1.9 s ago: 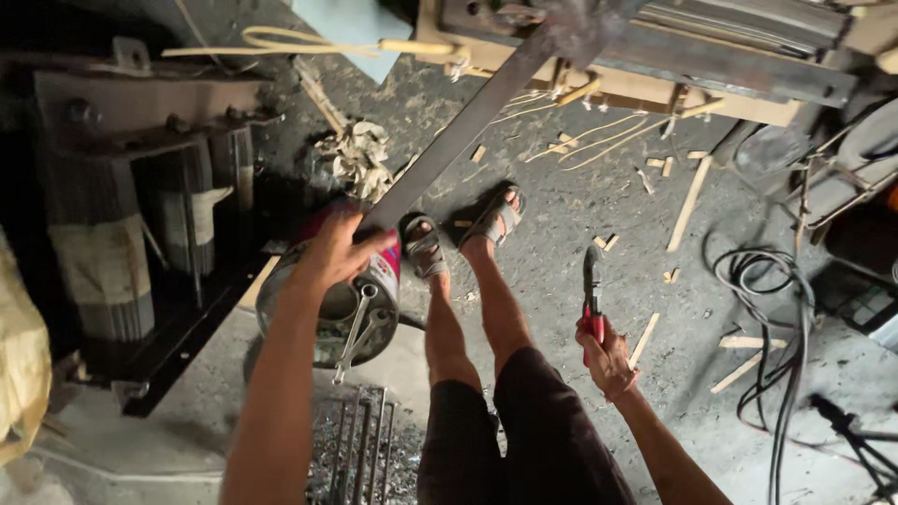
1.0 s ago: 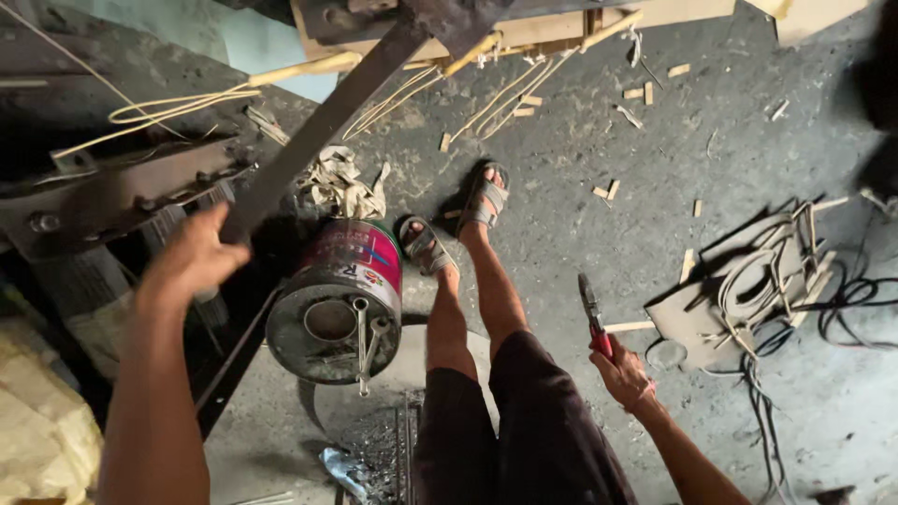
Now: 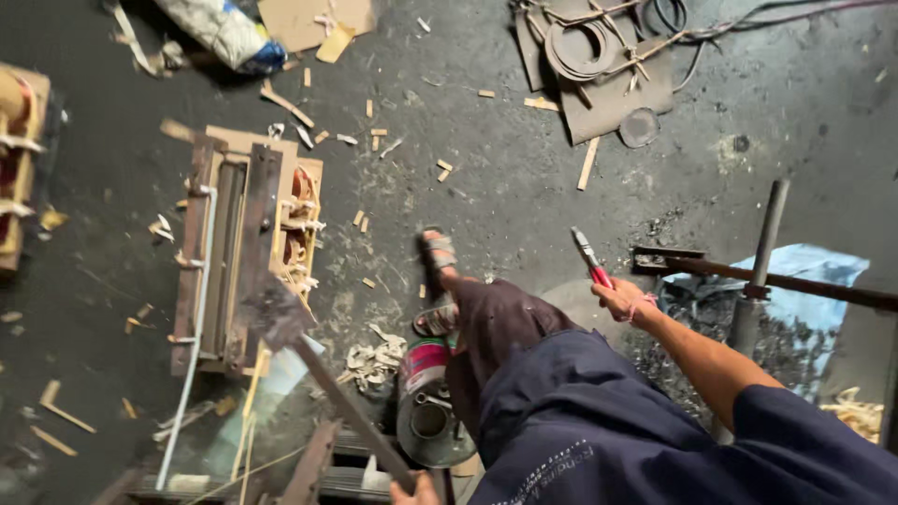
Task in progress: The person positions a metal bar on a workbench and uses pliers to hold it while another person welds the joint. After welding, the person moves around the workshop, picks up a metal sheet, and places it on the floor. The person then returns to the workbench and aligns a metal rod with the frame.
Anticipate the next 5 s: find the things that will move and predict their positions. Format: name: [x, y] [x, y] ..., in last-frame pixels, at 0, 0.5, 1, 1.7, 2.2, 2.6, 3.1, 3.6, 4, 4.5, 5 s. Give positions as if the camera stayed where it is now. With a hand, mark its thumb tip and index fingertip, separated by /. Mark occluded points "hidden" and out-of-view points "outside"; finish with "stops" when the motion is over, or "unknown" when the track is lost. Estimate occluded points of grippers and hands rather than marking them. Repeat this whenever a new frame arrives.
flat metal bar with square plate: [334, 393] [424, 252] [591, 105] [681, 219] [656, 249] [639, 270] [619, 293] [637, 292] [628, 311] [631, 330] [639, 302]
red-handled pliers: [593, 264] [551, 213] [590, 153] [700, 216] [674, 255] [655, 284] [633, 317] [649, 303] [638, 319] [643, 328] [654, 298]
gray ring with tied rods and boards: [592, 59] [592, 59] [592, 59] [592, 59] [592, 59] [565, 84] outside outside [466, 1] [378, 25] [392, 83]
left hand: [424, 456]/[408, 459] [469, 366]/[452, 363] [566, 206]/[539, 176] [571, 121]/[565, 127] [574, 61]/[584, 30] [571, 84]/[588, 62] outside outside outside outside [474, 81]/[475, 57]
right hand: [585, 284]/[595, 294] [537, 255]/[543, 233] [557, 171]/[577, 165] [667, 230]/[683, 220] unknown

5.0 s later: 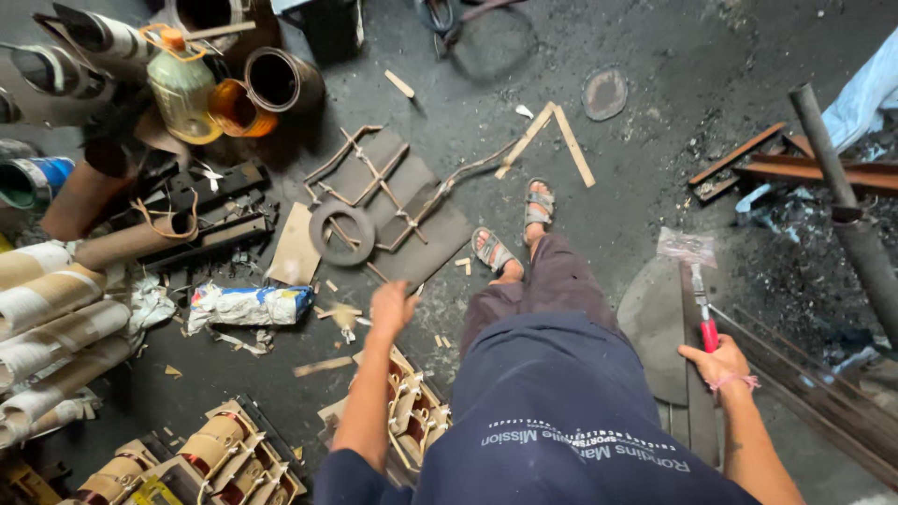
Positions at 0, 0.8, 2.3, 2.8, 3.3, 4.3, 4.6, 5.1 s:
flat metal bar with square plate: [693, 330] [733, 192] hidden hidden hidden hidden outside hidden
red-handled pliers: [706, 317] [760, 193] hidden hidden hidden outside outside hidden
left hand: [424, 294]/[410, 275] [520, 278]/[519, 264] unknown
right hand: [675, 345]/[711, 336] [720, 220]/[738, 229] outside outside outside outside outside unknown

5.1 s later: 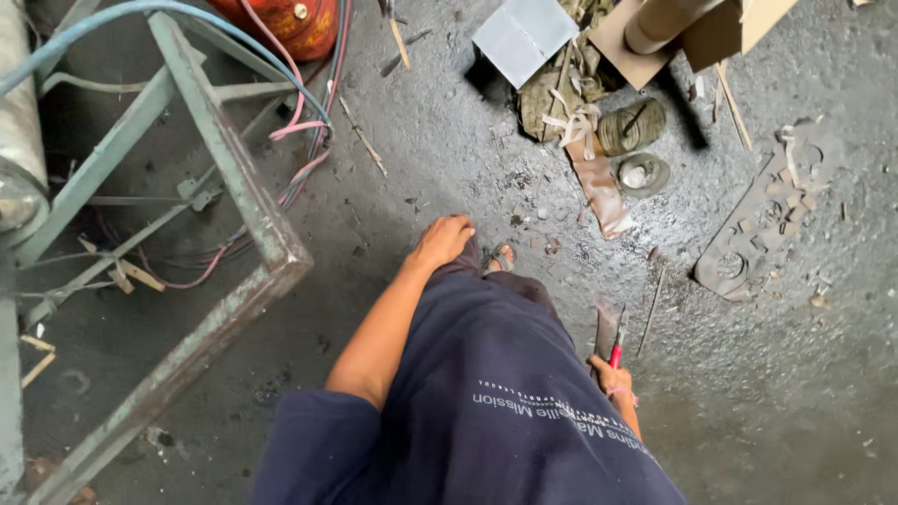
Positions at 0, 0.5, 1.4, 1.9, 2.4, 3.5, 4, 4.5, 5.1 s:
flat metal bar with square plate: [605, 344] [590, 218] [554, 103] [515, 186] [494, 170] [519, 138] [573, 41] outside outside
red-handled pliers: [617, 344] [607, 216] [568, 98] [506, 212] [483, 185] [496, 157] [558, 58] outside outside
welded gray sheet-metal stool: [525, 36] [525, 36] [525, 36] [532, 38] [520, 9] outside outside outside outside
left hand: [471, 231]/[468, 227] [427, 96]/[425, 97] [398, 4]/[398, 13] [515, 17]/[500, 27] [509, 18]/[496, 30] outside outside outside outside
right hand: [582, 349]/[604, 363] [571, 220]/[586, 238] [537, 106]/[566, 119] [475, 204]/[505, 216] [447, 168]/[476, 184] [475, 144]/[499, 164] unknown

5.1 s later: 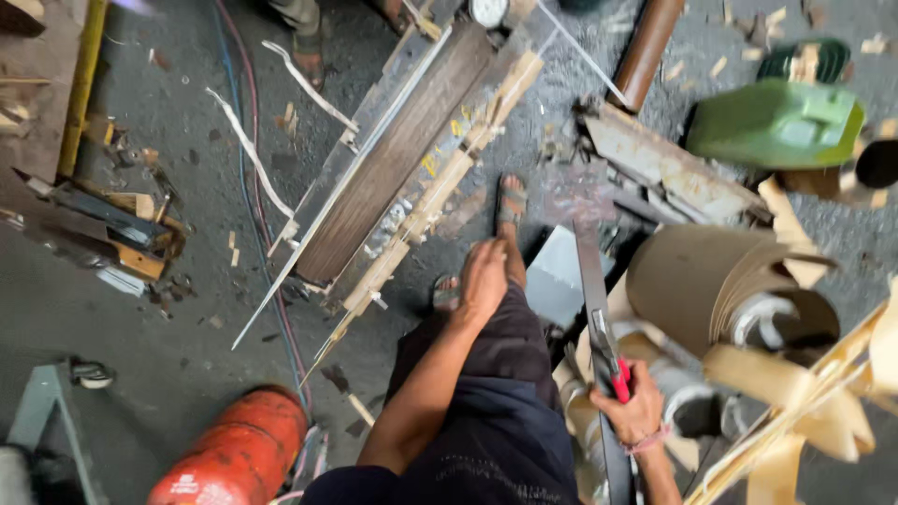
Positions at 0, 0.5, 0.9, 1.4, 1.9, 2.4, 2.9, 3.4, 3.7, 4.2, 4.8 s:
flat metal bar with square plate: [592, 288] [628, 217] [593, 148] [570, 121] [584, 105] [585, 102] [589, 118] [560, 142] [566, 147] [568, 143] [576, 143]
red-handled pliers: [615, 368] [705, 310] [693, 220] [659, 146] [674, 140] [683, 136] [670, 167] [619, 201] [626, 201] [645, 208] [653, 205]
yellow-sleeved wire lead: [330, 344] [330, 344] [330, 344] [330, 344] [355, 323] [344, 359] stops
yellow-sleeved wire lead: [412, 226] [412, 226] [412, 226] [412, 226] [412, 226] [412, 226] [413, 218] [415, 211] [415, 229] [398, 257] [398, 257]
yellow-sleeved looped wire lead: [481, 133] [481, 133] [481, 133] [481, 133] [481, 133] [481, 133] [481, 133] [481, 133] [481, 133] [465, 162] [470, 182]
left hand: [501, 251]/[504, 233] [488, 131]/[482, 133] [479, 146]/[475, 141] [482, 242]/[478, 236] [357, 301]/[350, 305] [330, 341]/[343, 314] [439, 186]/[417, 197] [394, 207]/[413, 199] [397, 228]/[423, 203] [475, 125]/[467, 140] [442, 186]/[475, 154]
right hand: [592, 391]/[622, 368] [685, 342]/[700, 309] [685, 250]/[693, 208] [657, 197]/[660, 161] [666, 186]/[674, 152] [670, 178]/[670, 141] [666, 209]/[678, 171] [627, 237]/[639, 204] [635, 238]/[644, 200] [646, 242]/[657, 203] [661, 227]/[670, 195]

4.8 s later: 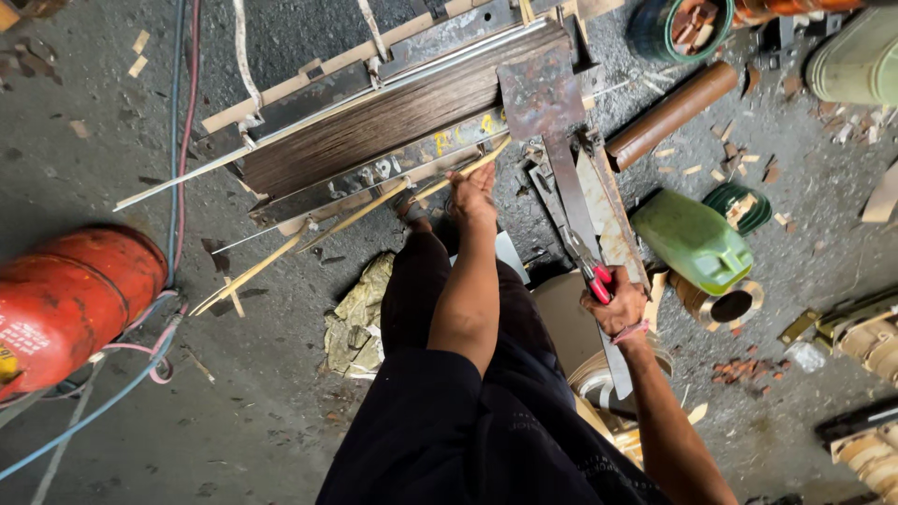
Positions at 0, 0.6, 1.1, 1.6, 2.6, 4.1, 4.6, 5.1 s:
flat metal bar with square plate: [567, 182] [582, 176] [596, 174] [582, 181] [546, 128] [569, 135] [573, 139] [553, 128]
red-handled pliers: [591, 272] [605, 263] [622, 263] [602, 283] [567, 209] [589, 210] [588, 212] [575, 218]
bunch of long silver rods: [337, 108] [337, 108] [358, 110] [327, 132] [305, 147] [349, 180] [361, 176] [363, 160]
left hand: [433, 155]/[480, 143] [312, 134]/[311, 131] [234, 162]/[217, 133] [203, 210]/[214, 182] [149, 292]/[149, 283] [245, 229]/[247, 212] [267, 216]/[252, 195] [272, 225]/[270, 215]
right hand: [586, 293]/[607, 272] [593, 294]/[619, 266] [605, 294]/[635, 267] [585, 304]/[619, 286] [547, 234]/[581, 226] [562, 232]/[597, 221] [566, 234]/[603, 225] [556, 237]/[588, 226]

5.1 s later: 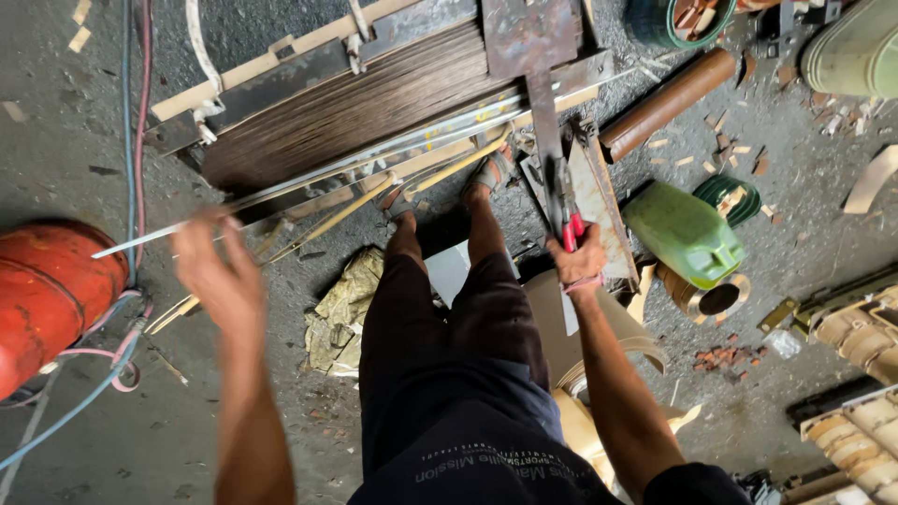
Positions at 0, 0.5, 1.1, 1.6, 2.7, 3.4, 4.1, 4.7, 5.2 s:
flat metal bar with square plate: [544, 119] [545, 127] [554, 134] [546, 115] [566, 111] [564, 119] stops
red-handled pliers: [567, 216] [576, 218] [623, 176] [593, 218] outside outside outside [624, 173] [579, 210]
left hand: [230, 230]/[227, 219] [575, 276]/[584, 254] [597, 277]/[586, 271] [582, 212]/[616, 194] [613, 268]/[625, 293] [610, 274]/[620, 293] [608, 267]/[619, 286] [555, 251]/[556, 249] [518, 245]/[526, 241]
right hand: [547, 237]/[580, 225] [551, 242]/[580, 229] [610, 218]/[619, 203] [617, 254]/[672, 179] outside outside outside [615, 163]/[633, 175] [556, 208]/[570, 211]

